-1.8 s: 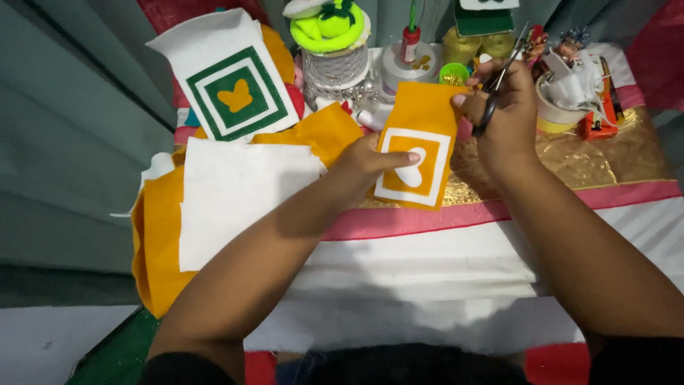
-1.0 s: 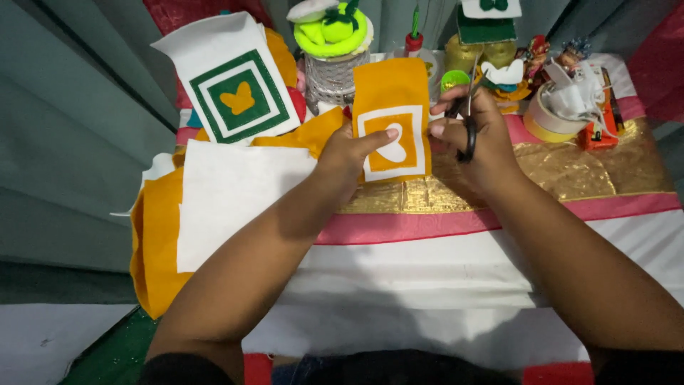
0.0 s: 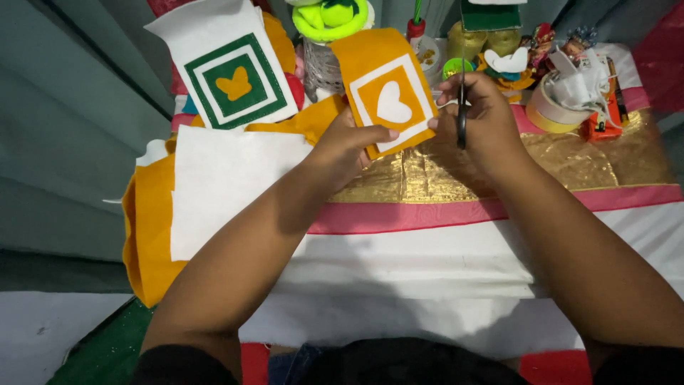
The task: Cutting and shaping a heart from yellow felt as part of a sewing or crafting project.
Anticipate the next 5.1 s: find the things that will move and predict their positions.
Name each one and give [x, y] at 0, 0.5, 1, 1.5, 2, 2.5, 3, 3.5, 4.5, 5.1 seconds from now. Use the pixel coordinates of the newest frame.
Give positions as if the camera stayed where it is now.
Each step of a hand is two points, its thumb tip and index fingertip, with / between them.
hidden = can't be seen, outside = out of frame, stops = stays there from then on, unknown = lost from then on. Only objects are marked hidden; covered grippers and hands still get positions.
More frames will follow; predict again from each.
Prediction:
yellow felt piece with white heart and square border: [387, 93] [389, 92] [405, 91] [419, 108] [407, 115] [403, 128] [396, 128] [398, 135] [415, 140] [417, 109]
black-handled scissors: [462, 98] [461, 101] [477, 91] [490, 86] [471, 98] [464, 107] [467, 103] [462, 102] [464, 109] [501, 86]
left hand: [401, 128]/[395, 99] [391, 123]/[388, 94] [391, 113]/[392, 92] [403, 127]/[408, 112] [386, 105]/[391, 103] [391, 112]/[397, 107] [382, 104]/[382, 99] [399, 123]/[397, 108] [403, 132]/[409, 114] [397, 121]/[387, 109]
right hand: [428, 120]/[445, 86] [429, 123]/[447, 85] [440, 110]/[458, 76] [448, 99]/[475, 70] [438, 111]/[463, 78] [432, 115]/[455, 84] [435, 111]/[453, 79] [430, 118]/[450, 78] [435, 119]/[450, 81] [460, 97]/[492, 69]

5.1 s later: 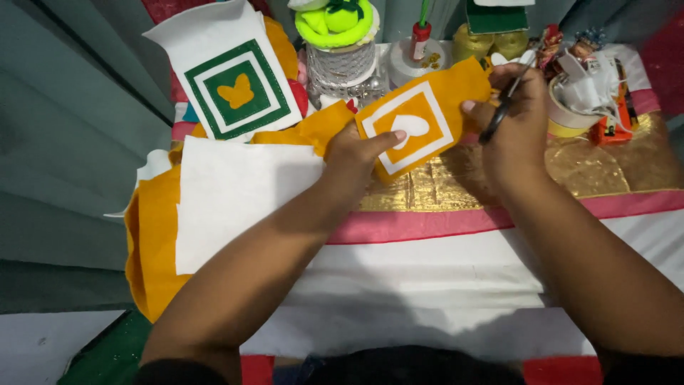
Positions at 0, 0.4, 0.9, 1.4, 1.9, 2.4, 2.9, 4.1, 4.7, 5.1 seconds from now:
yellow felt piece with white heart and square border: [423, 119] [420, 112] [420, 112] [416, 113] [414, 115] [414, 114] [378, 76] [386, 80] [383, 78] [389, 88]
black-handled scissors: [510, 94] [509, 94] [517, 91] [510, 93] [507, 93] [503, 93] [489, 110] [431, 144] stops
left hand: [404, 132]/[392, 118] [398, 121]/[391, 104] [399, 120]/[388, 99] [398, 122]/[384, 101] [394, 122]/[381, 103] [389, 117]/[381, 101] [356, 82]/[343, 69] [362, 86]/[347, 68] [360, 85]/[348, 67] [363, 91]/[352, 71]
right hand: [467, 105]/[501, 77] [469, 108]/[503, 75] [476, 108]/[505, 72] [475, 107]/[500, 74] [474, 105]/[499, 73] [468, 104]/[493, 74] [454, 120]/[475, 83] [406, 165]/[414, 148] stops

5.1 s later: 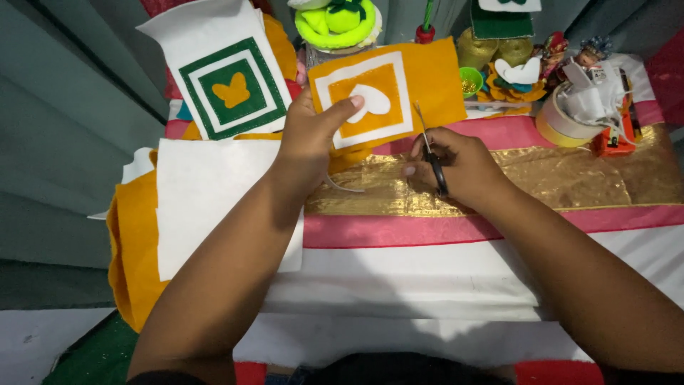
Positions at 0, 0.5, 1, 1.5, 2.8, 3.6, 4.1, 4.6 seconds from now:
yellow felt piece with white heart and square border: [388, 93] [387, 91] [368, 95] [372, 102] [361, 96] [369, 104] [372, 103] [384, 112]
black-handled scissors: [430, 152] [430, 146] [447, 156] [440, 158] [430, 156] [433, 155] [432, 152] [438, 149]
left hand: [361, 95]/[351, 74] [359, 95]/[349, 74] [357, 93]/[345, 67] [369, 102]/[352, 79] [368, 95]/[350, 72] [377, 103]/[360, 80] [377, 102]/[361, 78] [388, 111]/[372, 90]
right hand: [401, 173]/[410, 156] [406, 168]/[413, 156] [425, 176]/[425, 165] [416, 177]/[414, 160] [407, 178]/[412, 165] [409, 173]/[410, 162] [411, 173]/[414, 162] [410, 165]/[412, 156]

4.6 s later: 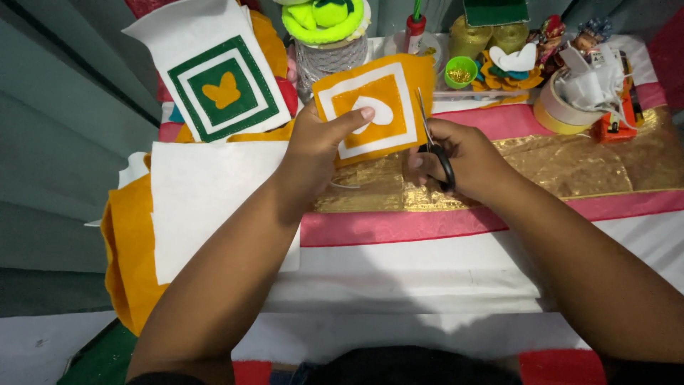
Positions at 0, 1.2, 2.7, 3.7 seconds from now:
yellow felt piece with white heart and square border: [375, 108] [383, 108] [385, 122] [371, 109]
black-handled scissors: [432, 143] [431, 139] [442, 128] [429, 146]
left hand: [378, 108]/[363, 86] [368, 105]/[357, 88] [384, 116]/[375, 99] [370, 102]/[360, 86]
right hand: [404, 161]/[407, 152] [398, 155]/[410, 147] [408, 144]/[427, 137] [395, 157]/[405, 144]

